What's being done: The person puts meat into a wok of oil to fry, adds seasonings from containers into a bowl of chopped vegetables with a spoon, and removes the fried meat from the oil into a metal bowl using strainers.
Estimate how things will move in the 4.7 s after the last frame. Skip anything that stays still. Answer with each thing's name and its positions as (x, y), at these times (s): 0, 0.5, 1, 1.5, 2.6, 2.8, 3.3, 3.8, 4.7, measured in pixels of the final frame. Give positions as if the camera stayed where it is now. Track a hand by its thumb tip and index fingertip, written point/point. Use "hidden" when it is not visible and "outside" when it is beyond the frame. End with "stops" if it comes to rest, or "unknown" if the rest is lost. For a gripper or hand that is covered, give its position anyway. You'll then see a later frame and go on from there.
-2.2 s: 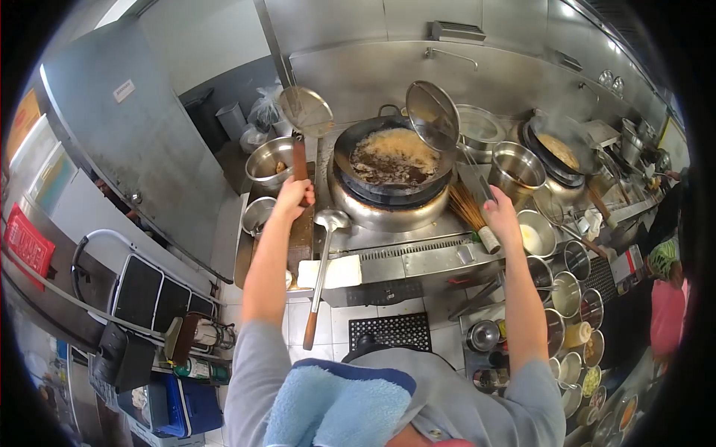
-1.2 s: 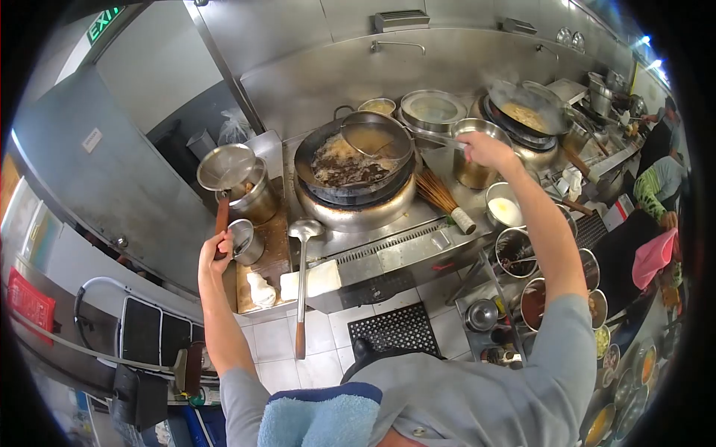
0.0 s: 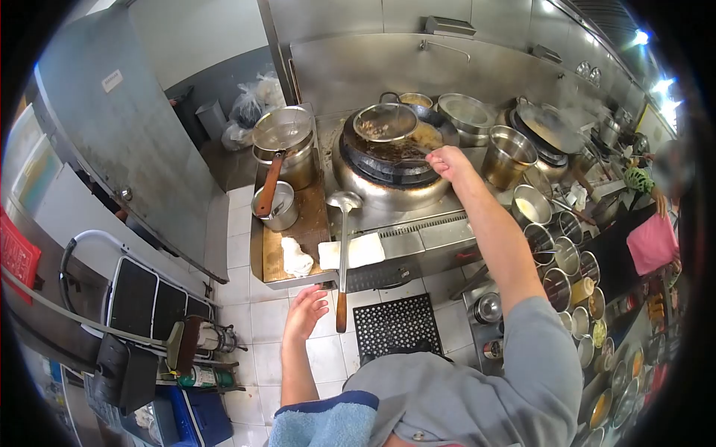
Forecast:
mesh skimmer with wire handle: (394, 130) (431, 134) (496, 140) (586, 148) (377, 103) (429, 88) (491, 156) (463, 145) (483, 170)
left hand: (315, 295)/(318, 288) (312, 294)/(313, 289) (447, 231)/(451, 239) (446, 179)/(457, 181) (332, 147)/(329, 148) (334, 142)/(331, 140) (369, 161)/(365, 167) (392, 157)/(394, 153) (372, 179)/(373, 177)
right hand: (432, 156)/(430, 154) (475, 167)/(470, 163) (444, 182)/(439, 165) (447, 193)/(447, 191) (492, 367)/(497, 356) (504, 380)/(510, 367) (505, 407)/(509, 399) (482, 409)/(487, 401) (471, 406)/(475, 394)

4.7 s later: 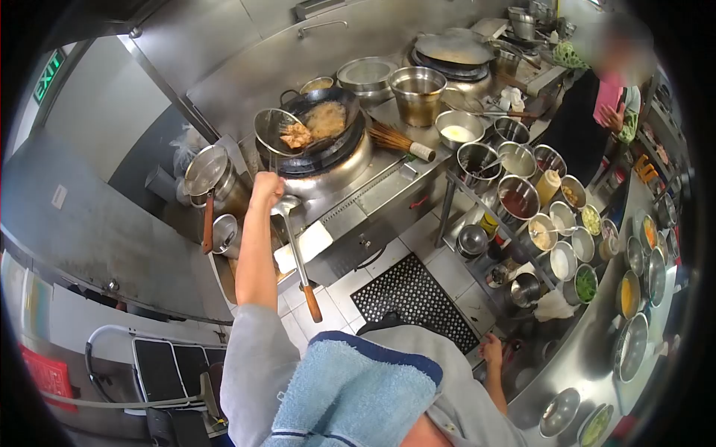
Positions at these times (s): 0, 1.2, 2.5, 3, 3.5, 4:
mesh skimmer with wire handle: (279, 140) (293, 126) (289, 98) (312, 126) (338, 136) (338, 136)
left hand: (278, 179)/(278, 177) (276, 162)/(276, 161) (266, 150)/(267, 146) (292, 173)/(291, 169) (342, 199)/(338, 189) (482, 321)/(488, 307)
right hand: (486, 343)/(486, 330) (479, 352)/(480, 343) (477, 360)/(478, 352) (473, 366)/(476, 359) (536, 348)/(540, 338) (567, 350)/(569, 349)

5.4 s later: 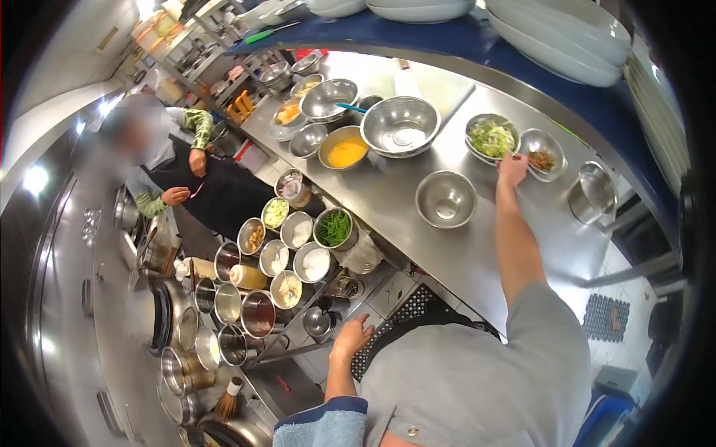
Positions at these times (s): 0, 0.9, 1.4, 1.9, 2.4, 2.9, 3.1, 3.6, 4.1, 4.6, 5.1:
steel bowl of chopped vegetables: (491, 137) (504, 208) (353, 293) (266, 359) (275, 355) (276, 350) (276, 349) (277, 350) (277, 349) (281, 330) (285, 336)
long metal seasoning spoon: (282, 277) (282, 277) (282, 277) (282, 277) (276, 275) (284, 287) (288, 286) (287, 285) (286, 280) (257, 293) (306, 258)
left hand: (371, 327)/(367, 315) (430, 225)/(440, 223) (334, 319)/(338, 315) (274, 385)/(276, 380) (283, 381)/(283, 376) (284, 376)/(283, 370) (285, 373)/(284, 368) (286, 375)/(285, 370) (286, 374)/(286, 370) (285, 355)/(287, 352) (289, 363)/(288, 359)
right hand: (509, 151)/(512, 157) (530, 225)/(538, 227) (378, 269)/(379, 268) (360, 266)/(352, 257) (269, 263)/(273, 263) (288, 288)/(286, 286) (290, 288)/(288, 286) (288, 281)/(290, 283) (290, 263)/(290, 269) (263, 277)/(265, 282) (306, 249)/(310, 250)

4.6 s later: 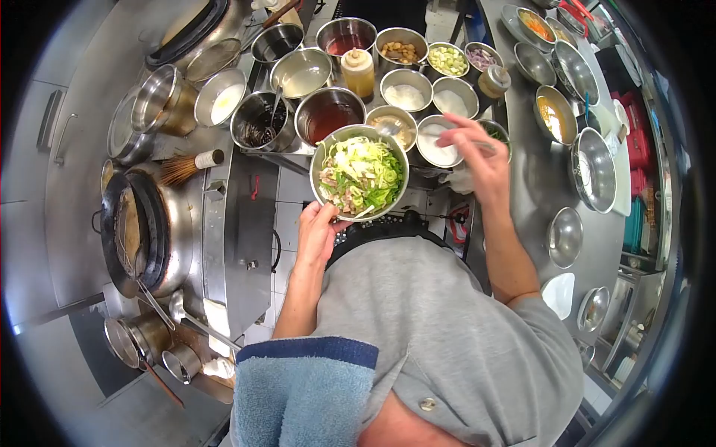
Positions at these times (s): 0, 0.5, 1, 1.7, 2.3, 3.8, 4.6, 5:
steel bowl of chopped vegetables: (359, 173) (354, 182) (365, 179) (393, 168) (393, 167) (377, 166) (410, 153) (392, 156)
long metal seasoning spoon: (423, 133) (455, 142) (446, 140) (477, 142) (482, 146) (464, 102) (461, 106) (457, 104)
left hand: (335, 204)/(339, 202) (326, 214)/(328, 207) (333, 213)/(337, 202) (360, 197)/(362, 194) (362, 191)/(364, 190) (346, 199)/(348, 193) (377, 178)/(381, 175) (361, 186)/(366, 180)
right hand: (464, 136)/(450, 138) (473, 140)/(468, 141) (466, 138)/(460, 140) (519, 147)/(507, 146) (531, 152)/(520, 149) (492, 102)/(484, 103) (483, 102)/(477, 107) (484, 98)/(477, 101)

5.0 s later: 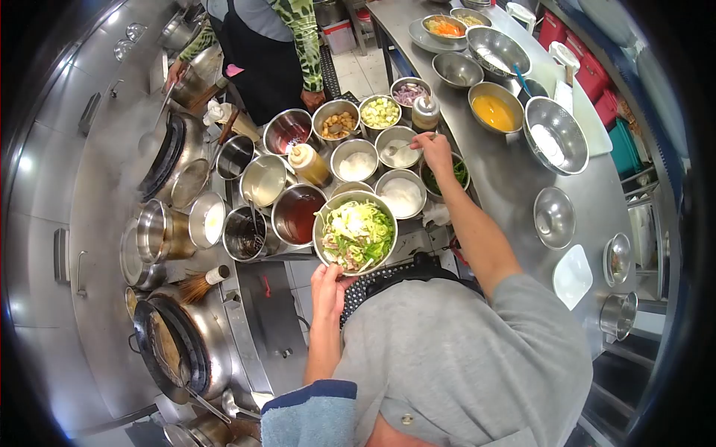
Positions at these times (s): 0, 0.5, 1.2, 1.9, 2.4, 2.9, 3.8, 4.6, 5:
steel bowl of chopped vegetables: (355, 232) (373, 220) (424, 270) (567, 276) (572, 272) (581, 271) stops
long metal seasoning spoon: (406, 146) (418, 137) hidden hidden hidden hidden (406, 165) stops
left hand: (340, 267)/(343, 259) (350, 251)/(353, 248) (395, 299)/(398, 298) (560, 299)/(560, 296) (566, 293)/(564, 293) (426, 327)/(424, 323) (353, 359)/(356, 361) (265, 377)/(259, 376) (224, 412)/(217, 414)
right hand: (420, 136)/(416, 140) (433, 132)/(430, 135) outside unknown

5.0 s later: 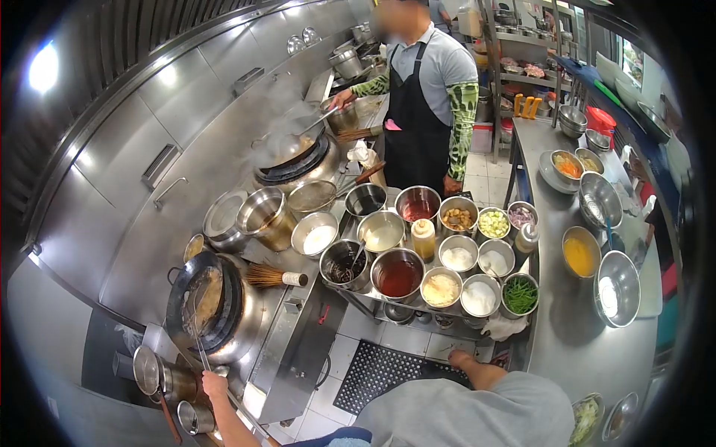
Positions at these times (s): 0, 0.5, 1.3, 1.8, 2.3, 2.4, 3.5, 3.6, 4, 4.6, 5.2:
mesh skimmer with wire handle: (194, 318) (180, 319) (187, 310) (170, 297) (177, 295) (186, 299) (184, 330) (183, 331) (177, 339) (156, 329) (162, 333)
left hand: (215, 377)/(207, 374) (184, 364)/(184, 364) (190, 358)/(192, 358) (175, 354)/(175, 353) (182, 362)/(180, 358) (189, 361)/(187, 357) (187, 364)/(186, 363) (188, 365)/(186, 363) (195, 369)/(194, 373) (177, 377)/(175, 372) (180, 377)/(180, 374)
right hand: (455, 367)/(452, 363) (449, 365)/(447, 362) (453, 357)/(448, 355) (453, 363)/(450, 361) (450, 363)/(447, 362) (447, 366)/(445, 365) (446, 390)/(445, 394) (452, 387)/(451, 391) (452, 389)/(448, 388) (388, 400)/(386, 394) (261, 440)/(269, 438)

